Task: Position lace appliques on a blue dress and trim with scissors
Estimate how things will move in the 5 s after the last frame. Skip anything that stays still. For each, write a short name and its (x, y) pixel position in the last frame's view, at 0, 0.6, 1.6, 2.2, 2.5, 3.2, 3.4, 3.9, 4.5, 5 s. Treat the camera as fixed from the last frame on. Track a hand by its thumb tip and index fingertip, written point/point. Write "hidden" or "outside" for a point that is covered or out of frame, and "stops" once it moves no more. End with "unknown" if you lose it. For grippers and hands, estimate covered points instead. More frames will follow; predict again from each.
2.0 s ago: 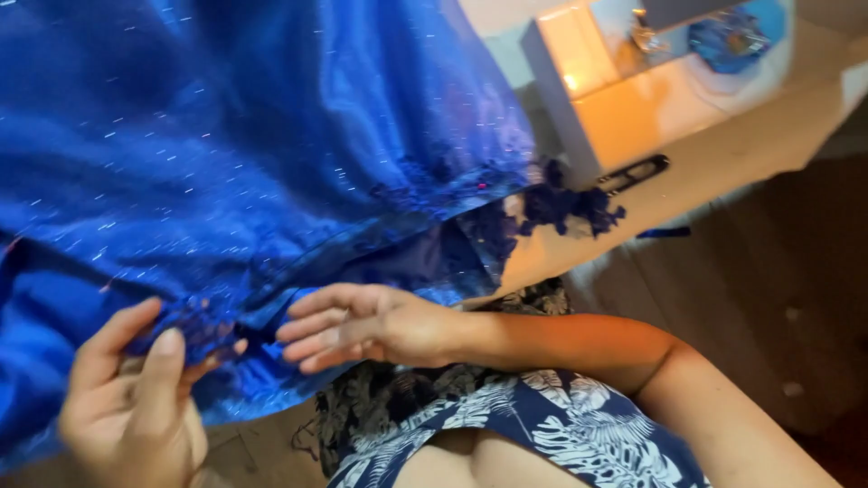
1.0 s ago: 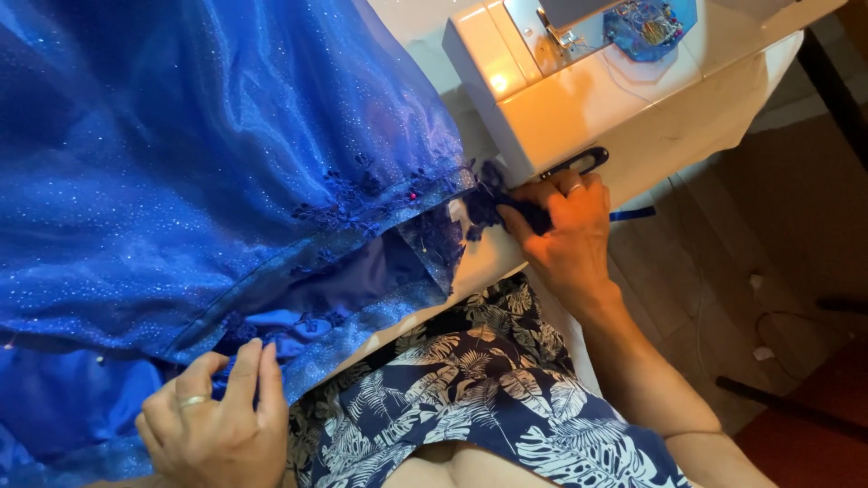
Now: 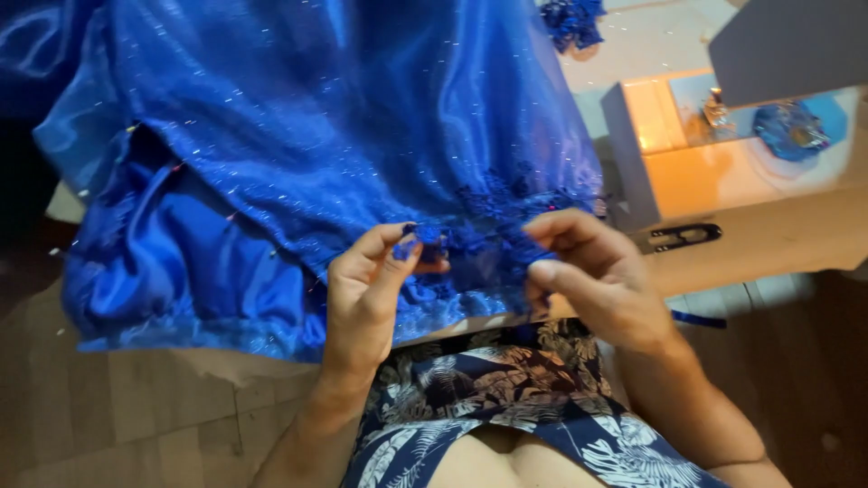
long blue lace applique: (475, 247) (450, 261) (418, 271) (421, 271) (421, 276) (415, 284) (346, 299) (379, 306) (393, 295) (399, 297)
left hand: (411, 239)/(426, 229) (369, 250)/(353, 241) (380, 262)/(396, 221) (387, 272)/(404, 229) (393, 293)/(399, 228) (411, 284)/(404, 234) (393, 275)/(399, 245) (317, 320)/(338, 317) (351, 280)/(392, 251) (386, 295)/(396, 281)
right hand: (541, 268)/(532, 232) (537, 286)/(534, 259) (473, 318)/(461, 297) (457, 282)/(455, 243) (445, 284)/(440, 253) (442, 283)/(419, 250) (365, 432)/(327, 416) (416, 328)/(401, 287) (411, 309)/(395, 293) (415, 290)/(394, 277)

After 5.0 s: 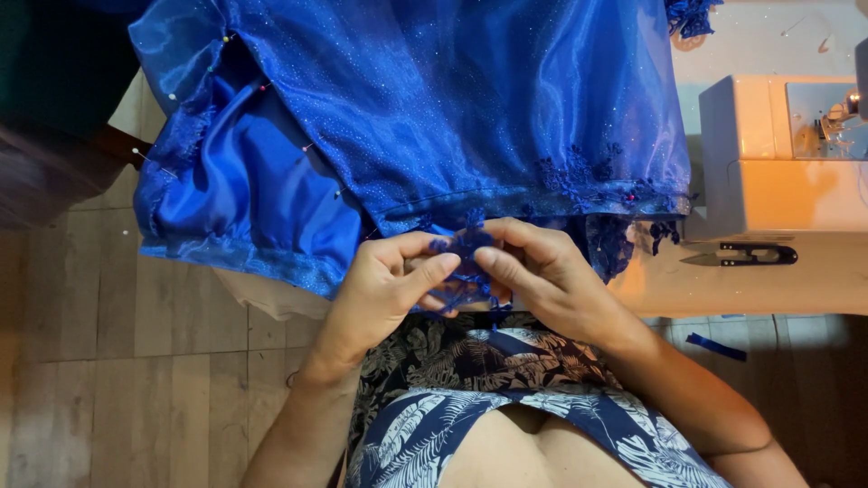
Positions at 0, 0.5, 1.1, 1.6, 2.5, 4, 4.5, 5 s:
long blue lace applique: (468, 260) (464, 260) (424, 249) (413, 245) (494, 268) (448, 257) (435, 251) (441, 248)
left hand: (456, 256)/(463, 245) (429, 238)/(440, 228) (373, 222)/(385, 217) (341, 223)/(350, 219) (480, 289)/(487, 244) (435, 285)/(443, 215) (443, 290)/(438, 256) (446, 302)/(431, 270)
right hand: (487, 257)/(465, 240) (522, 269)/(499, 242) (561, 275)/(533, 237) (544, 294)/(529, 260) (502, 267)/(489, 255) (453, 248)/(443, 217) (453, 245)/(433, 212) (458, 237)/(433, 194)

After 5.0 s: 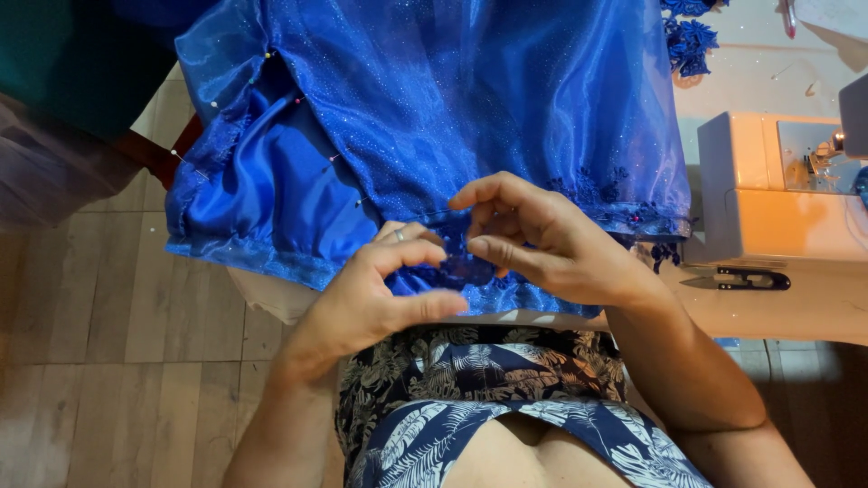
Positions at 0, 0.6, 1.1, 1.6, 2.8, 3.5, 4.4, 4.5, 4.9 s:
long blue lace applique: (458, 255) (435, 245) (427, 244) (441, 244) (453, 247) (451, 247) stops
left hand: (460, 306)/(447, 276) (443, 240)/(440, 228) (417, 229)/(423, 221) (426, 230)/(437, 228) (420, 227)/(440, 227) (419, 225)/(442, 239) (410, 235)/(420, 255) (409, 236)/(428, 252) (410, 239)/(433, 249)
right hand: (475, 245)/(453, 205) (486, 212)/(441, 217) (509, 279)/(481, 263) (547, 293)/(534, 263) (591, 292)/(578, 236) (587, 292)/(579, 229) (590, 288)/(575, 243) (589, 287)/(574, 246) (594, 303)/(577, 259)

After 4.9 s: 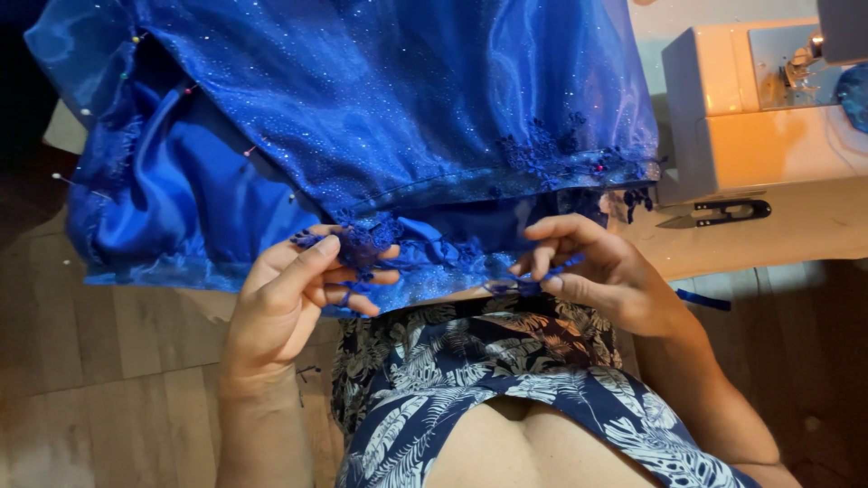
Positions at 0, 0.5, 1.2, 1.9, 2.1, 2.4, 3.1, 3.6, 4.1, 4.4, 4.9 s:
long blue lace applique: (380, 251) (393, 273) (374, 271) (376, 270) (378, 274) (381, 291) (332, 289) (363, 244) (387, 242) (395, 236) (399, 239)
left hand: (336, 244)/(367, 249) (332, 237)/(359, 252) (313, 232)/(329, 257) (308, 231)/(350, 237) (304, 244)/(322, 266) (291, 269)/(314, 303) (281, 263)/(314, 292) (331, 226)/(375, 235) (381, 235)/(381, 225) (389, 233)/(389, 218) (399, 242)/(399, 227)
right hand: (550, 285)/(528, 237) (532, 295)/(511, 244) (505, 312)/(489, 252) (508, 282)/(486, 237) (506, 274)/(478, 227) (490, 282)/(455, 228) (437, 329)/(427, 294) (497, 290)/(492, 280) (531, 256)/(521, 253) (536, 248)/(527, 238) (535, 245)/(524, 246)

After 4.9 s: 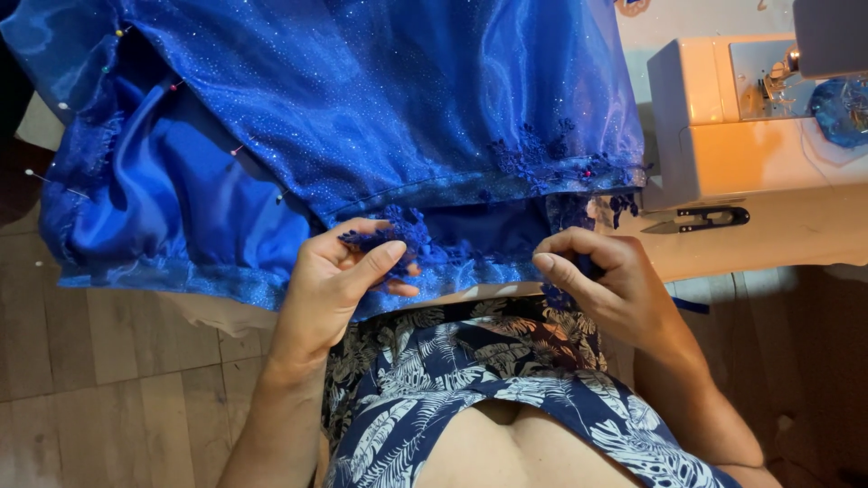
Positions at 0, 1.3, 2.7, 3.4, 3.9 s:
long blue lace applique: (400, 244) (429, 236) (446, 245) (406, 229) (357, 224)
black thread snips: (700, 220) (700, 220) (700, 220) (700, 220) (682, 229)
left hand: (400, 247)/(399, 232) (415, 236)/(429, 223) (457, 263)/(444, 259) (434, 242)/(389, 241) (398, 227)/(342, 221)
right hand: (536, 251)/(525, 252) (554, 238)/(565, 210) (549, 227)/(554, 220) (564, 224)/(560, 218) (702, 245)/(688, 223)

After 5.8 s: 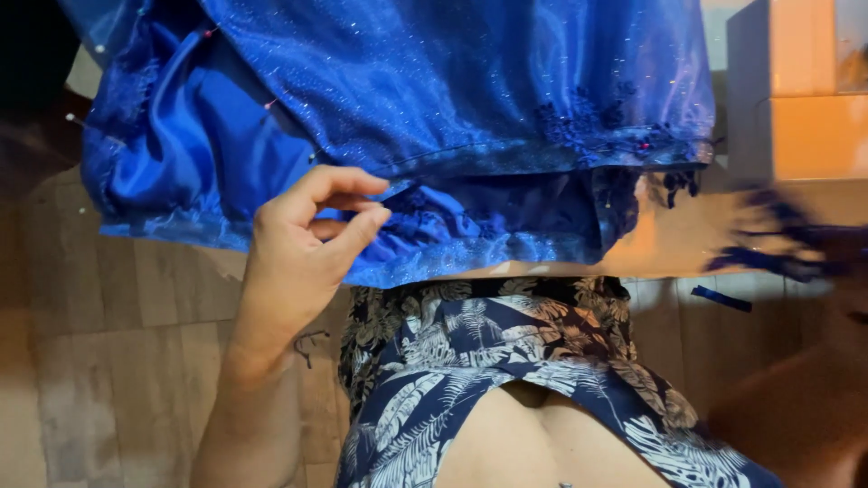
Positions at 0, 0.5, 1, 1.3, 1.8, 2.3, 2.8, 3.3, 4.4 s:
small blue lace applique: (427, 217) (427, 217) (427, 217) (427, 217) (427, 217) (405, 216) (418, 216) (429, 216) (419, 145)
black thread snips: hidden (728, 245) (753, 239) (777, 246) (574, 274) (472, 228) (494, 248) (501, 252) (502, 171)
left hand: (384, 211)/(381, 190) (370, 226)/(381, 211) (391, 227)/(391, 249) (406, 222)/(396, 231) (421, 241)/(421, 251) (355, 232)/(363, 226) (390, 232)/(395, 226) (396, 236)/(401, 243) (430, 253)/(414, 213)

